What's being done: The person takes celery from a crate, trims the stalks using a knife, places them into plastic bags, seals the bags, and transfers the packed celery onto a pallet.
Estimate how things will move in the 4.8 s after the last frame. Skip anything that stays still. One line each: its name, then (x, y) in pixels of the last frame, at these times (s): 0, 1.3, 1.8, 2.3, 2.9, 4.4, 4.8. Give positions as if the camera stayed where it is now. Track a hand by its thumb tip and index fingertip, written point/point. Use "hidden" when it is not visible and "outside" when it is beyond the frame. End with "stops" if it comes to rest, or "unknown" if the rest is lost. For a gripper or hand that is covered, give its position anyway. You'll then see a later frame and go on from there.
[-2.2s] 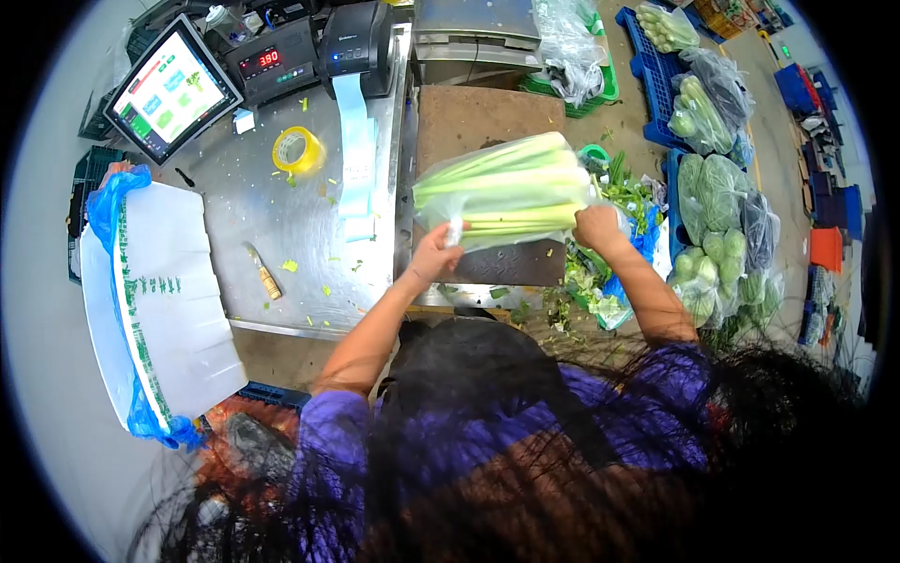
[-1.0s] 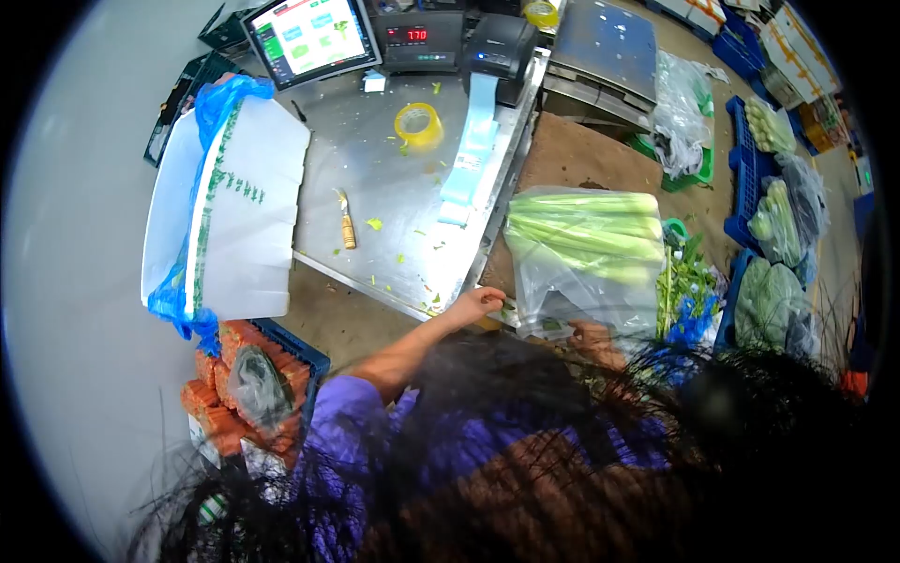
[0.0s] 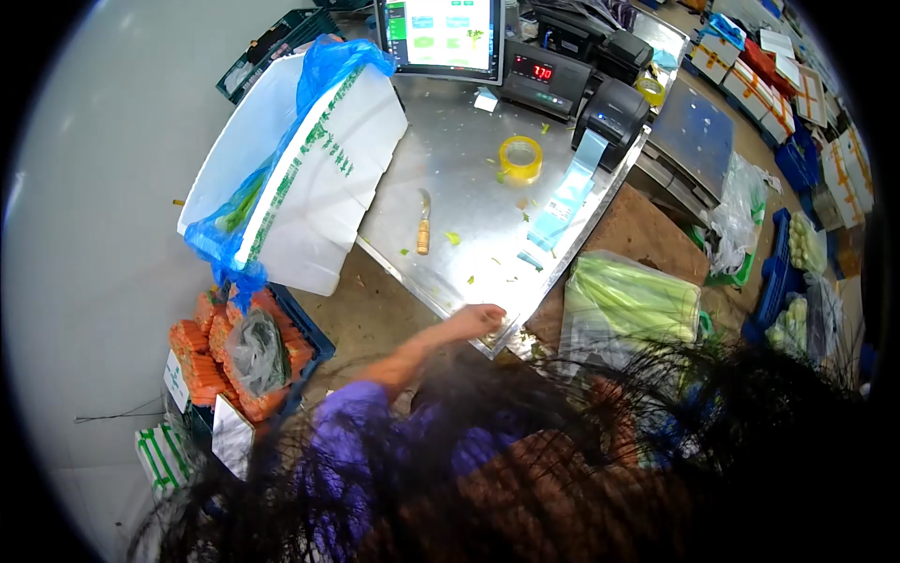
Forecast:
celery bunch: hidden (266, 168) (314, 168) (273, 148) (119, 178) (377, 244) (425, 253)
curved knife with wooden handle: (423, 224) (423, 224) (423, 224) (423, 224) (423, 224) (440, 224) (506, 230)
left hand: (501, 325)/(504, 315) (266, 157)/(268, 157) (330, 132)/(332, 124) (285, 110)/(298, 101) (140, 194)/(118, 178) (379, 260)/(386, 235) (427, 269)/(428, 247)
right hand: (585, 393)/(591, 378) (342, 247)/(353, 227) (340, 254)/(348, 237) (353, 255)/(362, 237) (234, 86)/(222, 113) (422, 237)/(433, 229) (464, 245)/(480, 240)

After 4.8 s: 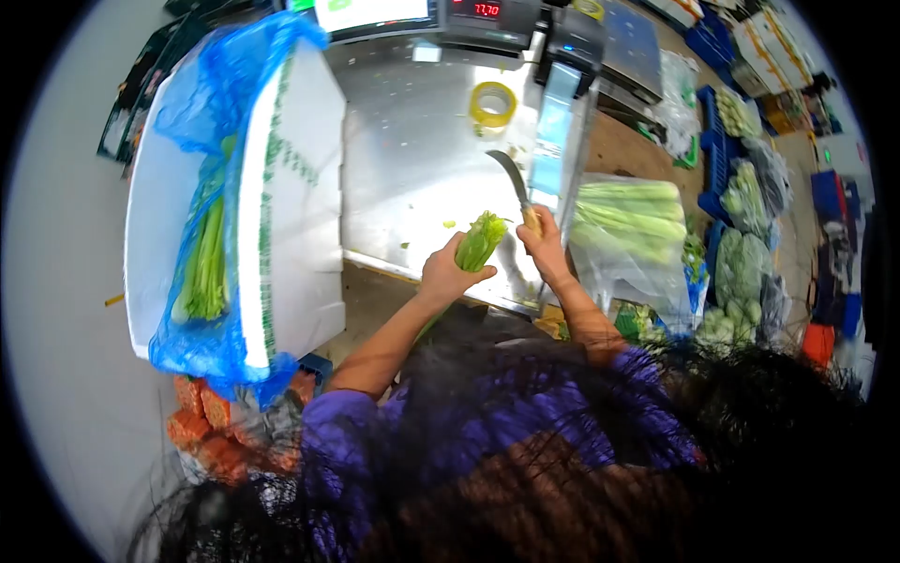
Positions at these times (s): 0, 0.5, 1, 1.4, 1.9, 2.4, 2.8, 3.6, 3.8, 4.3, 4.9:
clear plastic bag of celery: (629, 239) (629, 239) (629, 239) (629, 239) (629, 239) (629, 239) (639, 230) (648, 226) (637, 223) (629, 229) (615, 229)
celery bunch: (474, 251) (698, 282) (726, 301) (727, 304) (719, 326) (716, 326) (714, 319) (638, 235) (639, 236) (646, 253) (646, 253)
curved knife with wooden handle: (519, 190) (664, 275) (673, 303) (677, 316) (474, 198) (423, 196) stops
left hand: (494, 270)/(475, 243) (685, 301)/(679, 269) (708, 309)/(710, 291) (710, 314)/(713, 296) (700, 334)/(696, 294) (618, 291)/(600, 283) (607, 274)/(605, 275) (621, 257)/(621, 251) (605, 267)/(605, 261) (597, 280)/(596, 277) (599, 307)/(598, 302)
right hand: (516, 228)/(523, 215) (695, 301)/(698, 296) (707, 307)/(707, 306) (686, 320)/(685, 320) (573, 246)/(560, 215) (688, 330)/(693, 314) (679, 308)/(687, 302) (627, 230)/(627, 215) (625, 234)/(630, 218) (613, 305)/(620, 289) (642, 300)/(652, 301)

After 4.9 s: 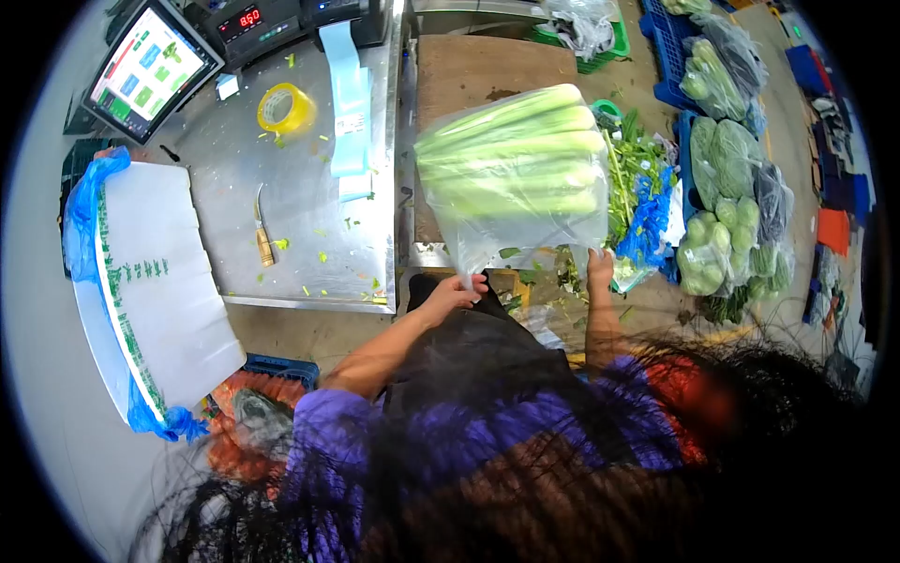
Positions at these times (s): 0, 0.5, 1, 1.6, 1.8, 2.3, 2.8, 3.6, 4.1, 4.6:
clear plastic bag of celery: (512, 172) (566, 171) (543, 208) (491, 221) (484, 227) (486, 205) (498, 195) (514, 192) (504, 195) (491, 205)
left hand: (476, 293)/(482, 284) (467, 226)/(478, 188) (454, 224)/(461, 156) (494, 215)/(502, 188) (509, 225)/(520, 210) (479, 193)/(474, 199) (478, 185)/(481, 195) (516, 198)/(522, 193) (466, 240)/(472, 212) (385, 270)/(376, 244)
right hand: (588, 251)/(605, 247) (690, 178)/(684, 179) (661, 168)/(625, 154) (490, 190)/(484, 156) (489, 203)/(484, 169) (508, 191)/(504, 176) (534, 188)/(545, 177) (528, 199)/(518, 186) (548, 176)/(551, 166) (546, 188)/(562, 165)

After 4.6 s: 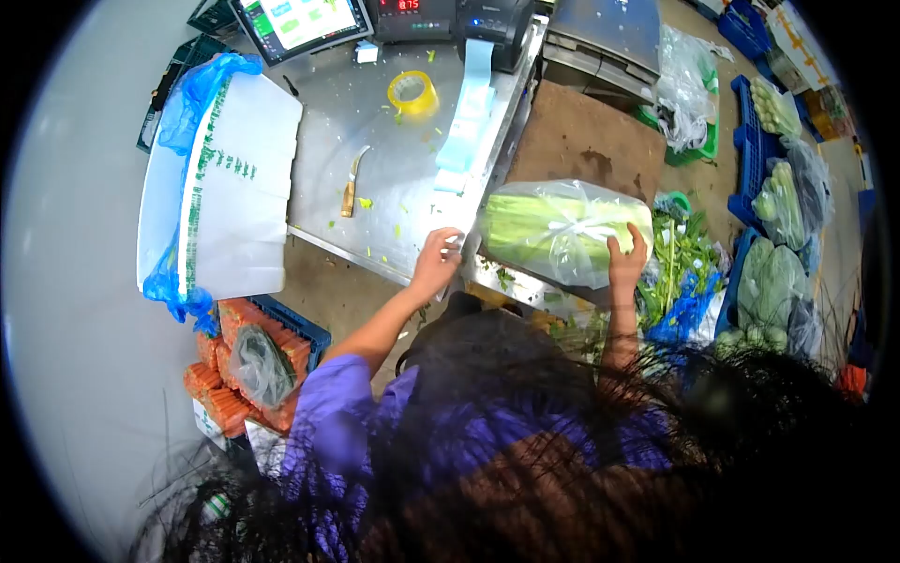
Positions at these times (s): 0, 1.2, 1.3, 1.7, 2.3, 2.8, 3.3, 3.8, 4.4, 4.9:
right hand: (611, 240)/(629, 226) (318, 67)/(313, 44) (306, 52)/(298, 31) (289, 27)/(278, 9) (311, 132)/(315, 116) (225, 252)/(222, 244) (148, 291)/(151, 284) (138, 226)/(142, 221) (174, 218)/(183, 210) (184, 241)/(195, 238)

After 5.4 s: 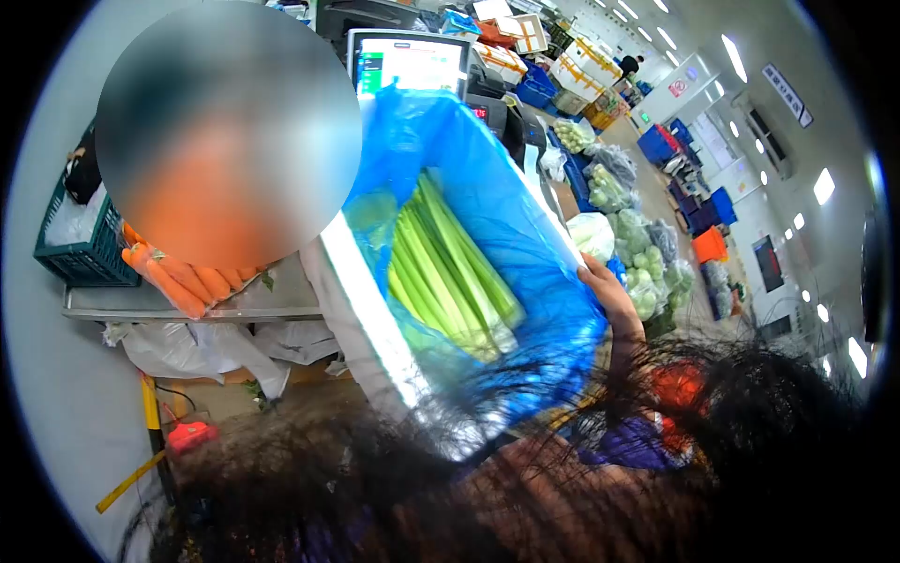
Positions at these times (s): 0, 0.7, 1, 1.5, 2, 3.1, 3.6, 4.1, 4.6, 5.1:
clear plastic bag of celery: (591, 236) (591, 236) (591, 236) (591, 236) (591, 236) (591, 236) (591, 236) (591, 236) (590, 234) (612, 234)
empty translucent plastic bag: (367, 360) (561, 356) (579, 317) (542, 259) (528, 245) (540, 240) stops
small printed label sticker: hidden hidden hidden (539, 151) (539, 151) (544, 140) (573, 213) (585, 220) hidden hidden
light blue label backing strip: (544, 177) (544, 177) (544, 177) (544, 177) (544, 177) (533, 197) stops
left hand: (378, 375)/(363, 361) (609, 361)/(598, 333) (620, 308)/(615, 278) (581, 235)/(574, 214) (564, 197)/(563, 180) (525, 165)/(522, 160) (550, 180)/(551, 175) (589, 219)/(591, 214) (587, 228)/(577, 221) (605, 238)/(599, 229)
right hand: (579, 270)/(573, 257) (605, 346)/(599, 331) (624, 303)/(618, 295) (596, 237)/(589, 235) (551, 215)/(543, 210) (542, 143)/(541, 144) (574, 214)/(573, 214) (578, 229)/(576, 218) (595, 230)/(589, 236) (616, 235)/(609, 237)

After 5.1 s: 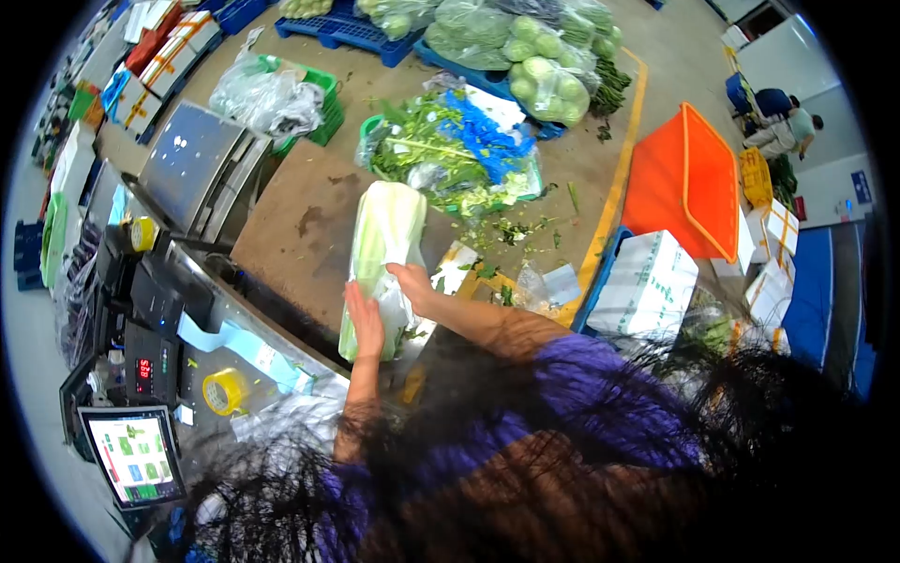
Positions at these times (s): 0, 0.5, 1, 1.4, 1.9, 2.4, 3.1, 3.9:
clear plastic bag of celery: (384, 265) (502, 211) (610, 143) (617, 98) (567, 61) (487, 12) (384, 6) outside
left hand: (373, 301)/(355, 283) (502, 281)/(490, 275) (528, 165)/(520, 167) (540, 77)/(534, 78) (557, 132)/(552, 138) (487, 90)/(480, 96) (396, 29)/(393, 36) (269, 27)/(268, 34)
right hand: (389, 264)/(386, 271) (520, 202)/(514, 203) (623, 121)/(622, 125) (630, 79)/(629, 84) (579, 46)/(578, 51) outside outside outside

